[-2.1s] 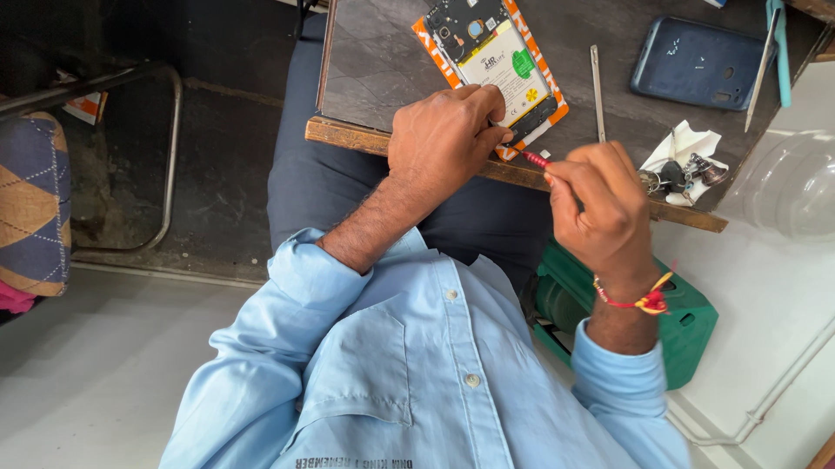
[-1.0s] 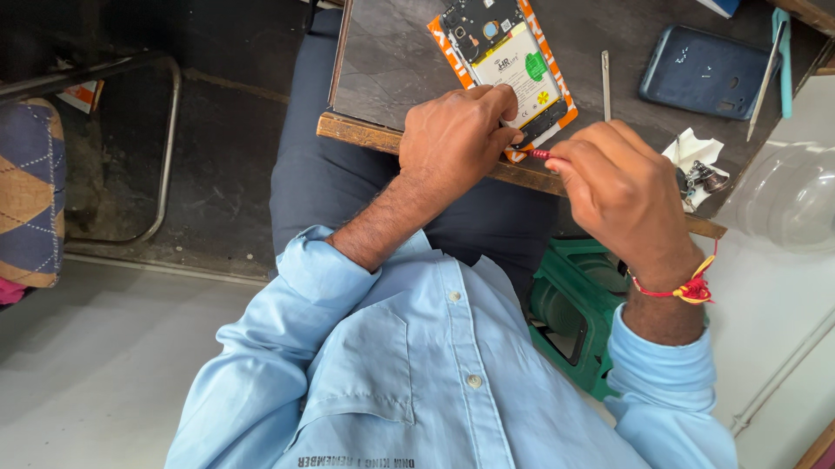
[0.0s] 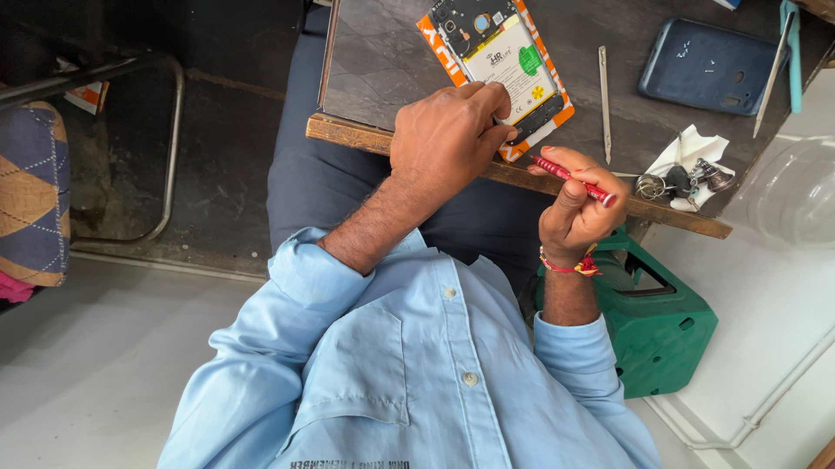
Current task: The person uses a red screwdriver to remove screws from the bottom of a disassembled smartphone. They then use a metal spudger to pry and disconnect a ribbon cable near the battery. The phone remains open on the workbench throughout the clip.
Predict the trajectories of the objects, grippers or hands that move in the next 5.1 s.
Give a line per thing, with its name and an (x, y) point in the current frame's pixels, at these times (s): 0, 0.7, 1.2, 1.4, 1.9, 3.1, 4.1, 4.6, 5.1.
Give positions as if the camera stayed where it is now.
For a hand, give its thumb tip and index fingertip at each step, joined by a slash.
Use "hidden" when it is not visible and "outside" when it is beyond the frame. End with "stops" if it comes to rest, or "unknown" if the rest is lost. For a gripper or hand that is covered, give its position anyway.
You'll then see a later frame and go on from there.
red screwdriver: (564, 176) (559, 170) (558, 168) (561, 163) (530, 149) (529, 146) (544, 164) stops
right hand: (573, 184)/(584, 168) (563, 178)/(578, 164) (556, 172)/(574, 161) (549, 156)/(567, 156) (533, 152)/(574, 146) (534, 157)/(566, 156) (541, 167)/(558, 160) (542, 169)/(558, 159) (548, 165)/(558, 158)

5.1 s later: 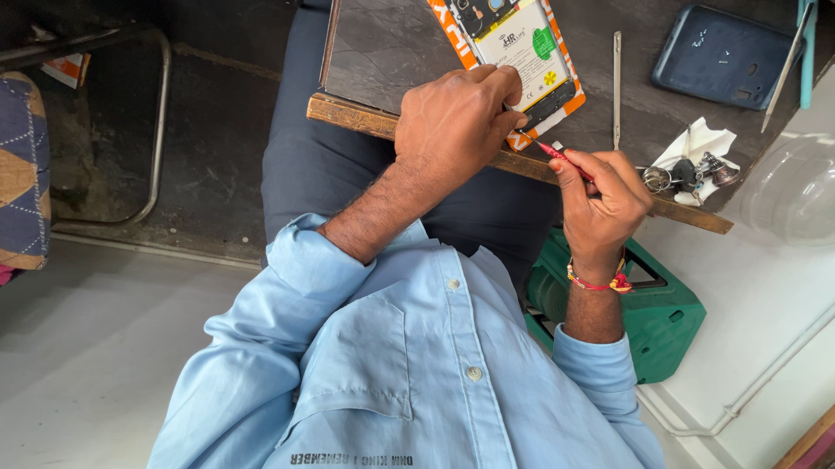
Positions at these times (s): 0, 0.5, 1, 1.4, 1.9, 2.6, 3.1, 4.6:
red screwdriver: (556, 155) (596, 146) (586, 140) (635, 164) (574, 140) (572, 140) (576, 140) (555, 134)
left hand: (525, 116)/(501, 102) (523, 114)/(502, 101) (518, 111)/(507, 96) (512, 116)/(501, 99) (505, 115)/(504, 95) (510, 120)/(503, 99) (511, 122)/(504, 101) (518, 118)/(499, 96)
right hand: (557, 156)/(568, 149) (593, 158)/(598, 134) (587, 156)/(604, 128) (672, 183)/(653, 157) (587, 141)/(581, 128) (586, 141)/(578, 128) (589, 145)/(583, 127) (562, 145)/(576, 136)

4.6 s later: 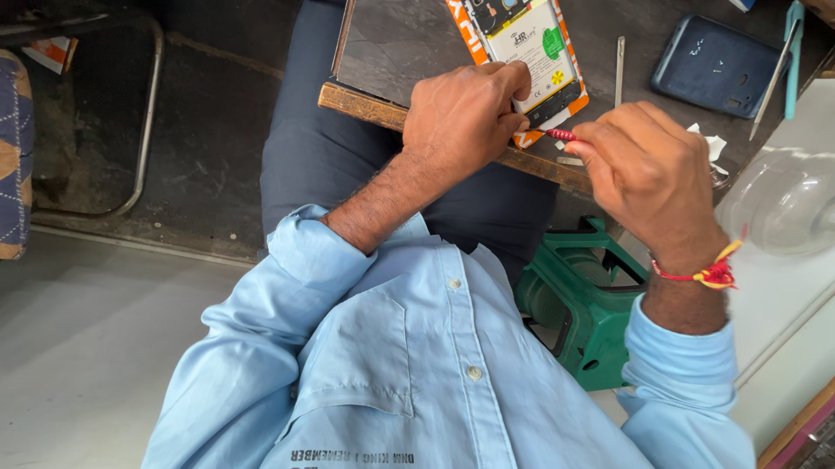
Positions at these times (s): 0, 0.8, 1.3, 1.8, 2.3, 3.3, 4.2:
red screwdriver: (564, 135) (568, 153) (566, 153) (567, 152) (568, 153) (557, 139) (556, 140)
right hand: (570, 146)/(584, 138) (572, 157)/(585, 154) (571, 158)/(584, 155) (572, 157)/(585, 154) (572, 158)/(585, 156) (564, 157)/(577, 144) (572, 154)/(576, 145)

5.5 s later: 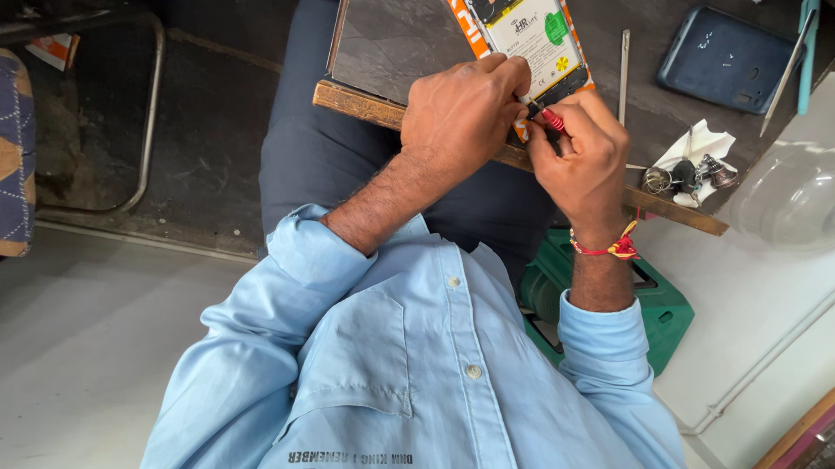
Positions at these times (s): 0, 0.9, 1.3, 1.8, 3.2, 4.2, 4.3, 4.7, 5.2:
red screwdriver: (553, 120) (558, 109) (781, 84) (766, 87) (646, 121) (588, 240) (584, 244) (557, 265) (584, 248)
opened smartphone with white battery: (526, 34) (527, 38) (527, 37) (518, 34) (526, 36) (529, 33) (533, 27) (543, 25) (543, 25)
small black speaker cover piece: (564, 89) (564, 89) (564, 89) (564, 89) (594, 119) (608, 159) (603, 163) (560, 185) (535, 195)
left hand: (523, 106)/(511, 90) (526, 109)/(512, 91) (531, 113)/(512, 98) (521, 114)/(506, 103) (518, 125)/(515, 109) (524, 122)/(512, 110) (527, 124)/(516, 112) (543, 182)/(549, 147) (507, 199)/(511, 186)
right hand: (535, 124)/(546, 119) (546, 119)/(551, 120) (731, 95)/(736, 92) (712, 80)/(721, 84) (598, 129)/(617, 109) (580, 187)/(596, 190) (578, 189)/(592, 193) (541, 215)/(556, 216) (541, 203)/(555, 199)

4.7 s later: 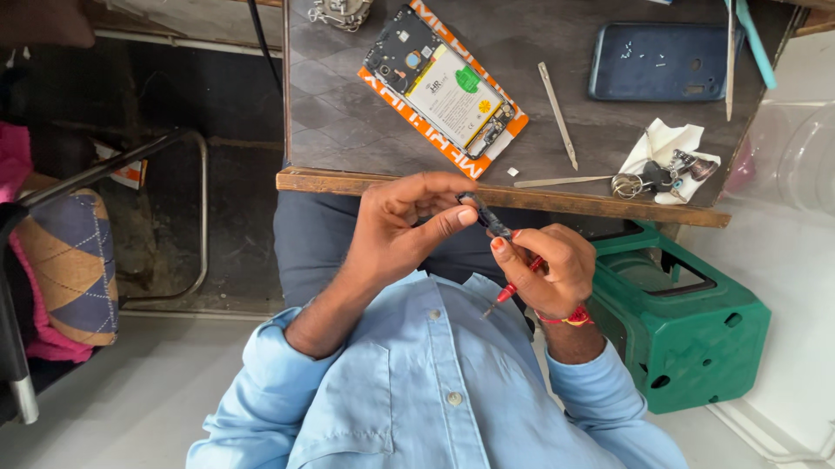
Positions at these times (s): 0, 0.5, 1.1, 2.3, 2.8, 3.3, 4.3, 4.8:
red screwdriver: (511, 288) (540, 266) (588, 174) (557, 200) (554, 222) (550, 317) (596, 234) (464, 357)
opened smartphone with white battery: (440, 85) (440, 85) (440, 85) (459, 114) (467, 145) (491, 153) (413, 158) (390, 162)
small black speaker cover piece: (485, 218) (475, 227) (535, 156) (534, 148) stops
left hand: (472, 216)/(474, 183) (453, 235)/(454, 222) (411, 186)/(404, 176) (444, 156)/(461, 119) (446, 169)/(463, 144) (444, 189)/(419, 130) (306, 123)/(414, 89) (282, 134)/(394, 98)
right hand: (492, 242)/(497, 243) (492, 231)/(501, 225) (553, 154)/(573, 140) (476, 187)/(556, 118) (524, 165)/(529, 152) (555, 217)/(542, 234) (569, 185)/(576, 182) (399, 312)/(403, 278)

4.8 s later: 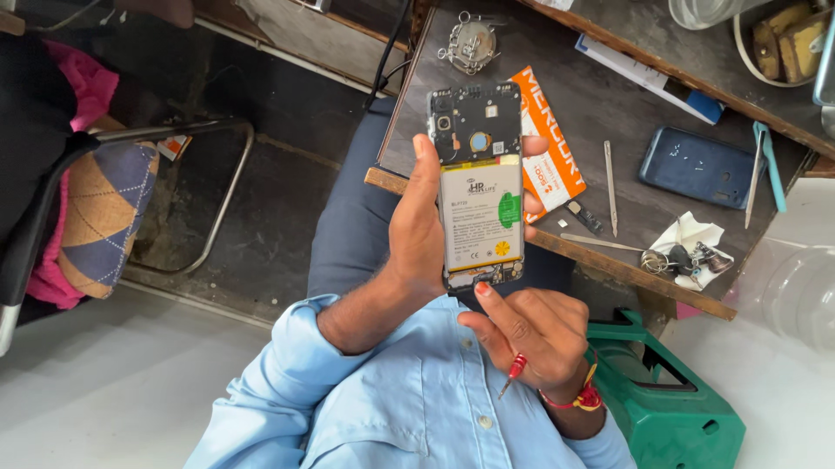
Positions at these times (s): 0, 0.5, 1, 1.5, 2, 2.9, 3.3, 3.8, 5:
red screwdriver: (517, 366) (530, 340) (541, 346) (523, 351) (585, 248) stops
left hand: (415, 139)/(512, 136) (397, 135)/(494, 129) (396, 135)/(487, 125) (397, 135)/(486, 125) (406, 148)/(501, 139) (412, 176)/(474, 152) (404, 167)/(485, 151) (395, 146)/(490, 139) (397, 148)/(486, 138)
right hand: (458, 316)/(476, 284) (473, 295)/(498, 261) (484, 299)/(508, 268) (471, 308)/(492, 278) (554, 212)/(566, 228) stops

